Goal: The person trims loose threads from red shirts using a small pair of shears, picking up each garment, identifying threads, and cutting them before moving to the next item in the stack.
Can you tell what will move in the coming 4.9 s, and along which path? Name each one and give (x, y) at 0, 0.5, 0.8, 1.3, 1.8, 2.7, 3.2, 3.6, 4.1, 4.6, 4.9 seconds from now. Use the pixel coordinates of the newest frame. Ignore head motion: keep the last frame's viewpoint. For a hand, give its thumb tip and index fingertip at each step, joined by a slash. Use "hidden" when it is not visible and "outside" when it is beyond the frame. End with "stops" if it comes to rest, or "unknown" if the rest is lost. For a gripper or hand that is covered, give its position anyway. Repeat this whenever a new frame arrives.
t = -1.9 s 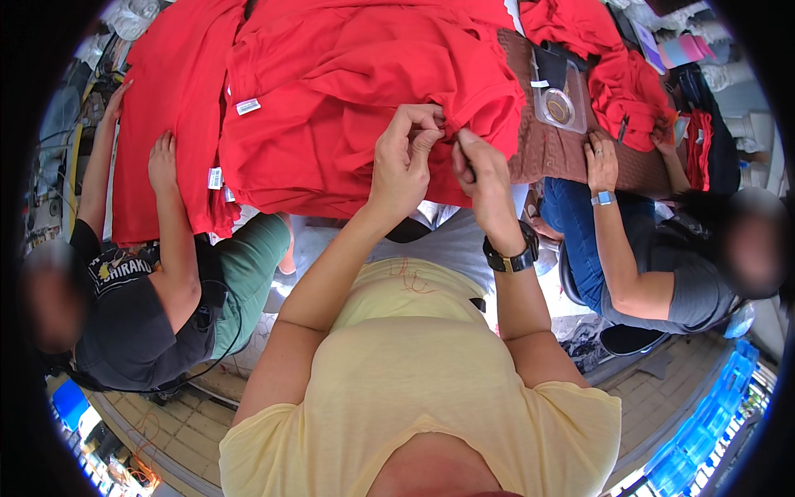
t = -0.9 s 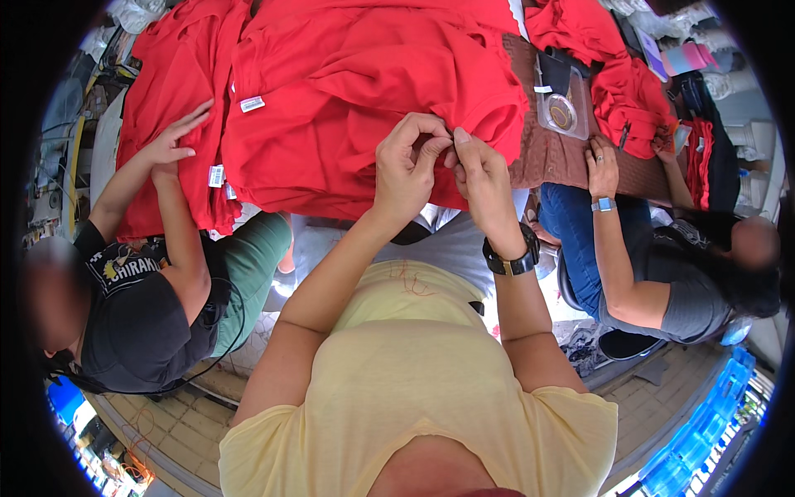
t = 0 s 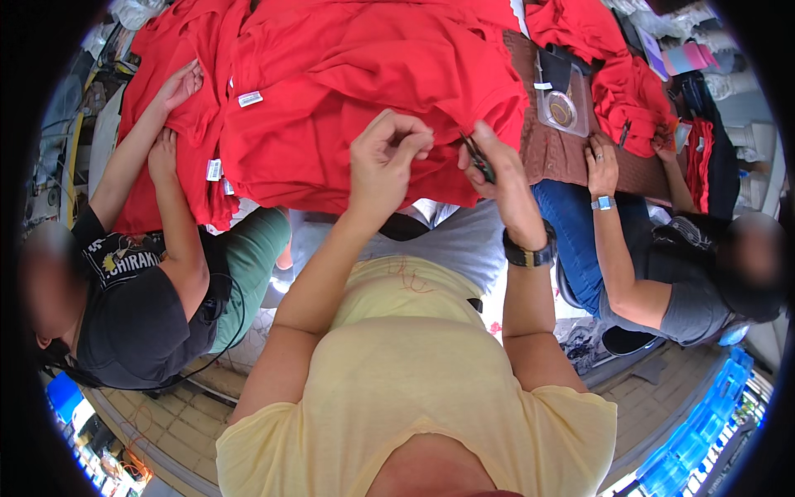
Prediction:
small black thread shears: (478, 159) (497, 133) (498, 133) (507, 142) (438, 142) (494, 108) (478, 91) (477, 95) (483, 96) (450, 138) (451, 138)
left hand: (430, 145)/(431, 144) (426, 113)/(424, 86) (424, 105)/(425, 95) (419, 116)/(421, 123) (420, 123)/(419, 127) (441, 130)/(440, 110) (392, 72)/(377, 59) (421, 97)/(413, 86) (429, 98)/(424, 94) (428, 97)/(427, 100) (434, 107)/(433, 108)
right hand: (471, 132)/(471, 161) (462, 123)/(488, 116) (460, 129)/(483, 115) (470, 125)/(479, 129) (447, 115)/(430, 152) (476, 106)/(475, 88) (448, 88)/(443, 95) (452, 90)/(443, 97) (462, 87)/(452, 93) (463, 118)/(435, 147) (457, 113)/(439, 142)

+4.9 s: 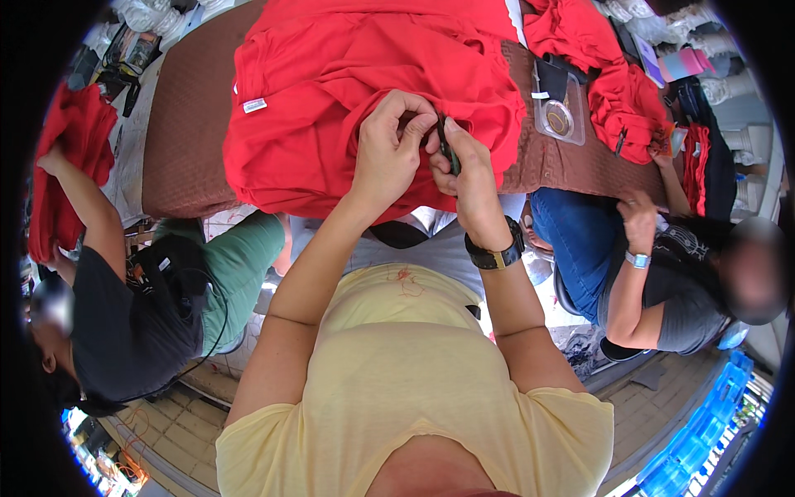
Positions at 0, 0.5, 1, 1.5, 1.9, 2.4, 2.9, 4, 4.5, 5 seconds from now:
small black thread shears: (447, 147) (498, 154) (498, 130) (479, 175) (526, 113) (506, 100) (491, 74) (306, 126) (379, 127) (446, 134)
red shirt: (370, 106) (378, 103) (374, 107) (377, 110) (384, 108) (367, 116) (366, 113) (324, 95) (279, 56) (345, 94)
left hand: (430, 116)/(430, 117) (411, 153)/(405, 132) (407, 122)/(405, 127) (280, 63)/(293, 30) (295, 44)/(253, 23) (346, 119)/(338, 101) (343, 150)/(327, 101) unknown
right hand: (452, 122)/(435, 150) (499, 129)/(480, 144) (462, 118)/(479, 121) (441, 162)/(457, 120) (497, 106)/(505, 100) (470, 97)/(481, 86) (456, 74)/(467, 70) (255, 169)/(302, 89) outside outside

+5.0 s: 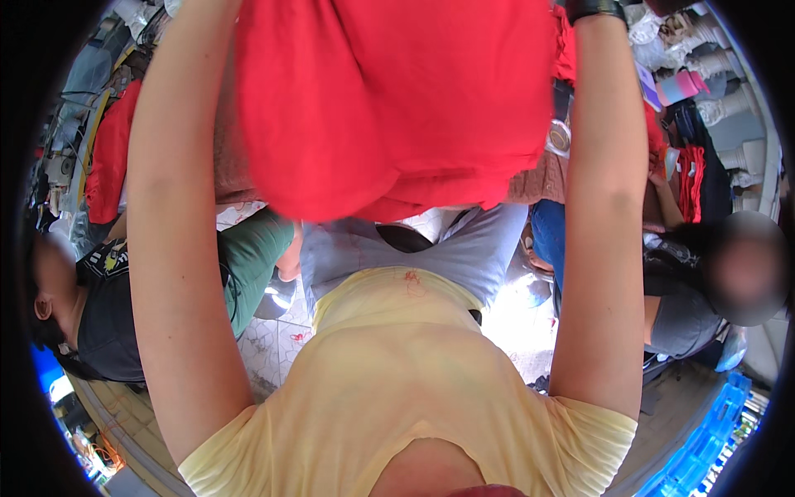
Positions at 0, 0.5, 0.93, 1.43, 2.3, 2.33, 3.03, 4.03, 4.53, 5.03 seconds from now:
small black thread shears: (474, 140) (519, 156) (490, 148) (450, 139) (478, 84) (503, 78) (491, 140) (449, 139) (443, 141) (482, 134)
red shirt: (391, 93) (401, 106) (402, 113) (403, 106) (405, 103) (405, 101) (407, 110) stops
right hand: outside (491, 150)/(493, 148) (425, 174)/(435, 160) (417, 150)/(432, 140) (457, 74)/(451, 62) (481, 61)/(476, 50) (468, 134)/(472, 116) (452, 142)/(456, 138) (448, 144)/(451, 141) (466, 127)/(471, 125)

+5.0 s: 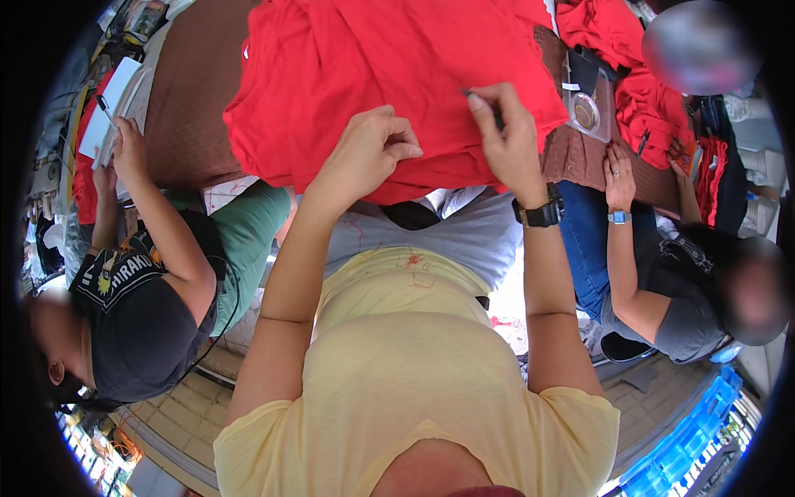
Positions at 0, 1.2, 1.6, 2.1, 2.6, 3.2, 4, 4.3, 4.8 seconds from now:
small black thread shears: (489, 109) (455, 126) (453, 125) (451, 125) (443, 121) (455, 133) (471, 150) (569, 113) (422, 106)
left hand: (418, 135)/(417, 132) (409, 123)/(407, 121) (415, 127)/(413, 123) (422, 124)/(417, 122) (422, 123)/(419, 126) (401, 222)/(398, 195) (389, 148)/(385, 139) (318, 124)/(316, 119) (378, 115)/(382, 102)
right hand: (470, 102)/(476, 98) (459, 129)/(464, 122) (454, 130)/(459, 122) (454, 127)/(459, 120) (451, 124)/(455, 118) (455, 158)/(464, 130) (469, 151)/(471, 131) (512, 105)/(529, 100) (410, 111)/(418, 100)

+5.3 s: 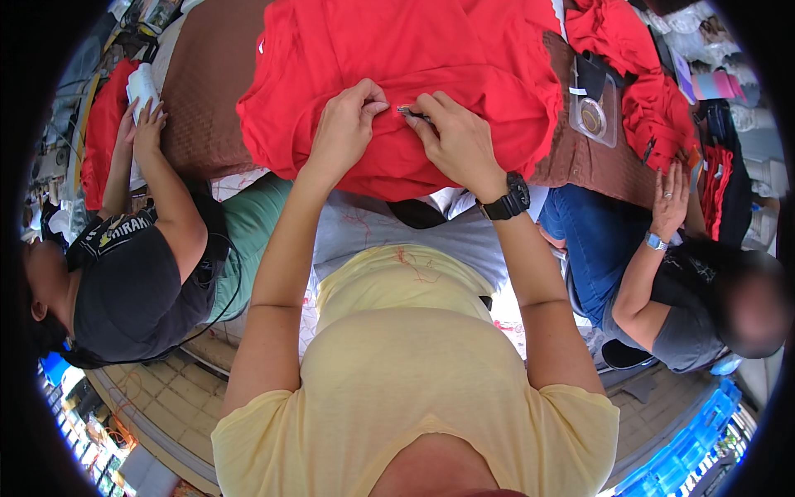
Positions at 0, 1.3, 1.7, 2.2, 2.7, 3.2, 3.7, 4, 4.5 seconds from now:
small black thread shears: (415, 114) (423, 107) (421, 124) (398, 136) (528, 77) (524, 100) outside hidden hidden
red shirt: (400, 81) (396, 82) (396, 89) (392, 94) (401, 76) (390, 60) (370, 58) (372, 54) (428, 71)
left hand: (376, 101)/(374, 101) (399, 136)/(382, 128) (376, 129)/(375, 131) (374, 134)/(376, 137) (376, 144)/(373, 120) (230, 180)/(220, 174) (284, 199)/(289, 185) (247, 183)/(236, 164) (227, 14)/outside
right hand: (412, 121)/(420, 112) (408, 105)/(414, 95) (410, 124)/(414, 118) (401, 138)/(404, 132) (486, 83)/(506, 67) (469, 98)/(475, 85) outside outside unknown

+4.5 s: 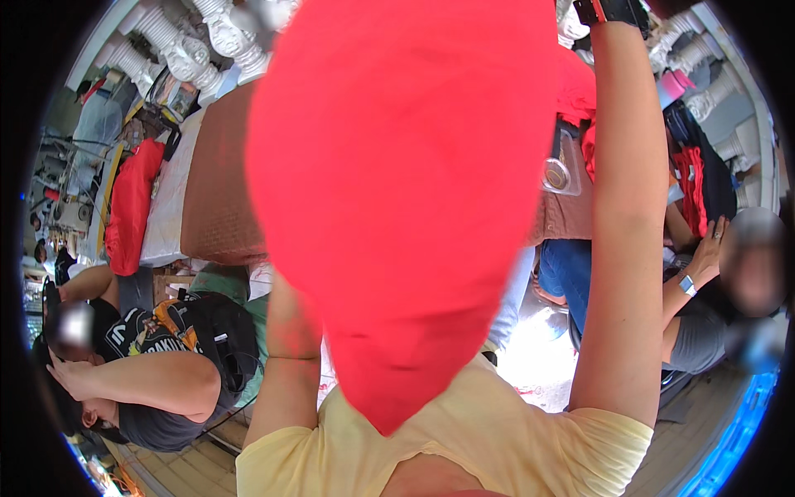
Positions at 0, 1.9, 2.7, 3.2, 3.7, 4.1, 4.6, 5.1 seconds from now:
small black thread shears: hidden hidden (507, 96) (506, 129) (514, 193) (500, 195) (502, 230) (504, 230)
red shirt: (400, 174) (390, 72) (390, 72) (390, 72) (390, 72) (390, 72) hidden hidden
right hand: outside outside (480, 104)/(489, 104) (475, 147)/(481, 141) (484, 201)/(492, 185) (468, 193)/(479, 170) (476, 231)/(482, 207) (481, 230)/(485, 211)

